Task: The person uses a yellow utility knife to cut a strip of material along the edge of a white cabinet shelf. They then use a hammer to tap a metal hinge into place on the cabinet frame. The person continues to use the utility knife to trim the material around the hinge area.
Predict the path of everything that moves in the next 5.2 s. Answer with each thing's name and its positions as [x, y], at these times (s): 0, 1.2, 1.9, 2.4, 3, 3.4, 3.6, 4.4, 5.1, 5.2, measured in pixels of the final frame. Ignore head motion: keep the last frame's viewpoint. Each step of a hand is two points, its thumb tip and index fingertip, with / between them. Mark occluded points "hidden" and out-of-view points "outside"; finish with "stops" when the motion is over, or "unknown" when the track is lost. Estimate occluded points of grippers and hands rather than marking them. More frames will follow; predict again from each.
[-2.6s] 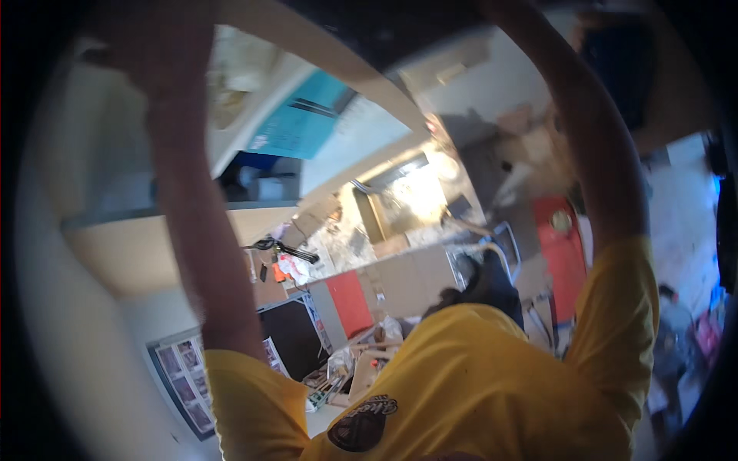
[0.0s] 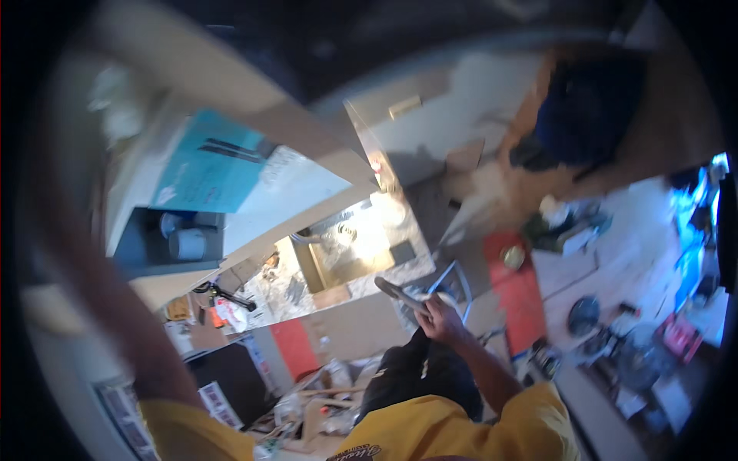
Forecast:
claw hammer: [404, 296] hidden hidden hidden hidden hidden [544, 203] [480, 285] [482, 304] [483, 304]

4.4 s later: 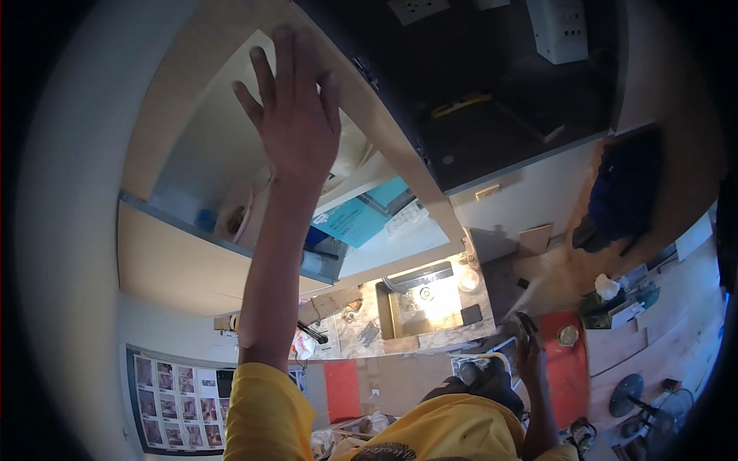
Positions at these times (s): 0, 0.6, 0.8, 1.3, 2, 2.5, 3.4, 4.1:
claw hammer: [527, 326] [527, 348] [528, 350] [535, 355] [538, 355] [482, 281] [489, 250] [494, 209]
left hand: [332, 77]/[303, 38] [324, 52]/[275, 16] [320, 55]/[274, 21] [387, 115]/[334, 83] [443, 244]/[435, 221] [433, 258]/[423, 239] [372, 238]/[368, 252] [373, 240]/[371, 251]
right hand: [520, 342]/[524, 336] [523, 364]/[526, 367] [526, 363]/[530, 366] [532, 369]/[537, 370] [531, 366]/[536, 367] [486, 283]/[490, 273] [490, 250]/[488, 239] [476, 212]/[479, 202]

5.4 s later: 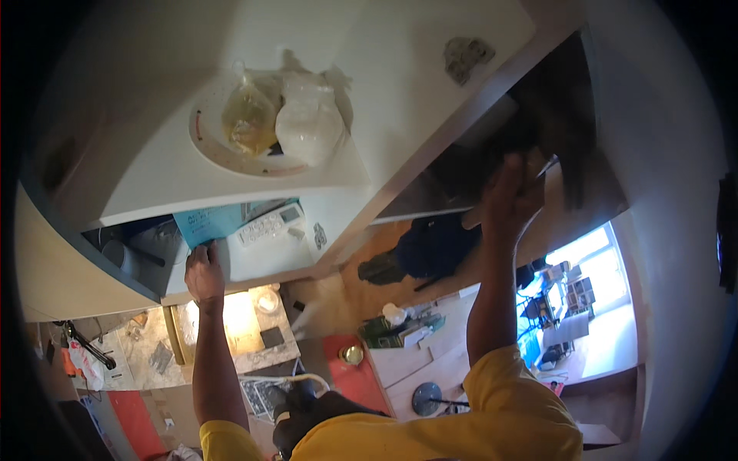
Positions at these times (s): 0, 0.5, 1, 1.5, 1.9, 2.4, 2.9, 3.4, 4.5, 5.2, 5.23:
claw hammer: [549, 161] hidden hidden hidden [480, 222] stops
yellow utility knife: hidden hidden hidden [476, 140] [561, 60] [528, 128] [496, 159] [500, 160] [564, 122] [552, 125] [552, 124]
right hand: [510, 154]/[510, 149] [459, 173]/[460, 157] [415, 146]/[418, 140] [446, 142]/[454, 136] [517, 43]/[535, 51] [493, 105]/[508, 106] [490, 131]/[494, 134] [494, 135]/[494, 145] [554, 87]/[547, 94] [541, 75]/[541, 96] [540, 73]/[540, 95]

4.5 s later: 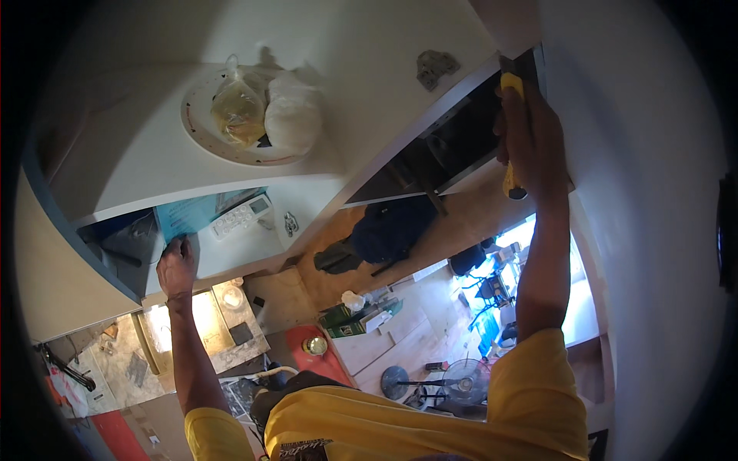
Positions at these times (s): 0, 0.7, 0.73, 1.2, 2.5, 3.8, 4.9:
yellow utility knife: [512, 121] [502, 123] [502, 123] [498, 121] [477, 123] [461, 130] [457, 133]
left hand: [186, 240]/[183, 245] [185, 240]/[181, 246] [185, 240]/[181, 246] [185, 239]/[181, 246] [184, 237]/[180, 247] [184, 239]/[179, 248] [319, 176]/[315, 163]
right hand: [506, 95]/[499, 98] [497, 85]/[495, 100] [496, 84]/[493, 100] [494, 80]/[488, 96] [478, 77]/[472, 94] [458, 88]/[456, 101] [454, 94]/[446, 105]

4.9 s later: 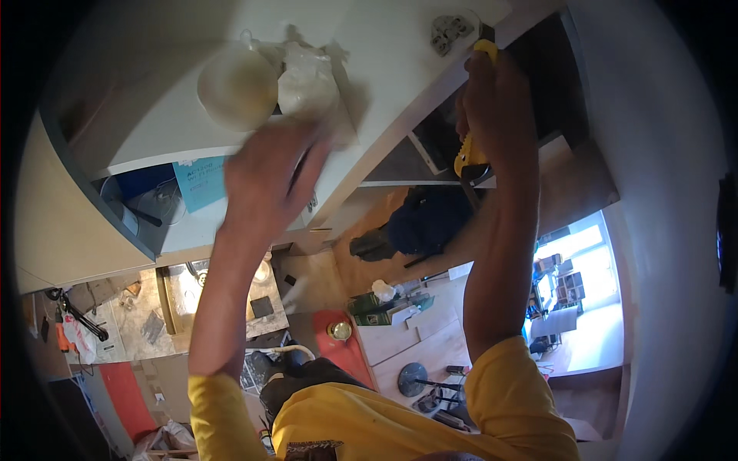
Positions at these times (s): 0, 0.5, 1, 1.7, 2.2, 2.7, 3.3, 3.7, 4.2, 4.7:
yellow utility knife: [476, 104] [479, 105] [480, 110] [472, 110] [463, 106] [456, 117] [454, 118] [447, 113] [440, 107] [443, 108]
left hand: [319, 143]/[314, 128] [462, 31]/[483, 16] [445, 38]/[446, 33] [440, 48]/[439, 45] [435, 54]/[436, 59] [427, 64]/[435, 66] [426, 71]/[432, 68] [423, 67]/[427, 68] stops
right hand: [469, 57]/[465, 73] [473, 54]/[470, 68] [477, 61]/[478, 71] [468, 64]/[471, 78] [460, 64]/[464, 74] [454, 75]/[459, 83] [452, 73]/[456, 83] [449, 73]/[453, 82] [442, 71]/[450, 82] [442, 70]/[450, 81]

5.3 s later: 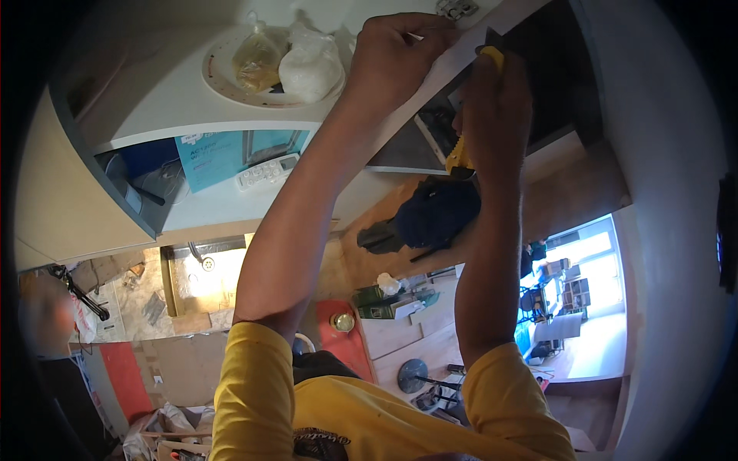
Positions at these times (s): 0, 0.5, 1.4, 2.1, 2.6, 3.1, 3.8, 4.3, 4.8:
yellow utility knife: [474, 106] [465, 108] [454, 95] [456, 98] [463, 104] [453, 94] [464, 111] [488, 114] [472, 113]
left hand: [445, 33]/[446, 29] [442, 39]/[448, 31] [438, 38]/[444, 36] [435, 44]/[441, 38] [437, 41]/[439, 38] [433, 48]/[435, 46] [431, 48]/[436, 48] [439, 53]/[441, 51] [426, 53]/[428, 57]
right hand: [482, 59]/[475, 67] [463, 60]/[465, 63] [453, 50]/[462, 54] [453, 55]/[464, 59] [460, 59]/[459, 67] [450, 52]/[457, 55] [459, 63]/[460, 72] [463, 70]/[475, 73] [472, 64]/[476, 72]

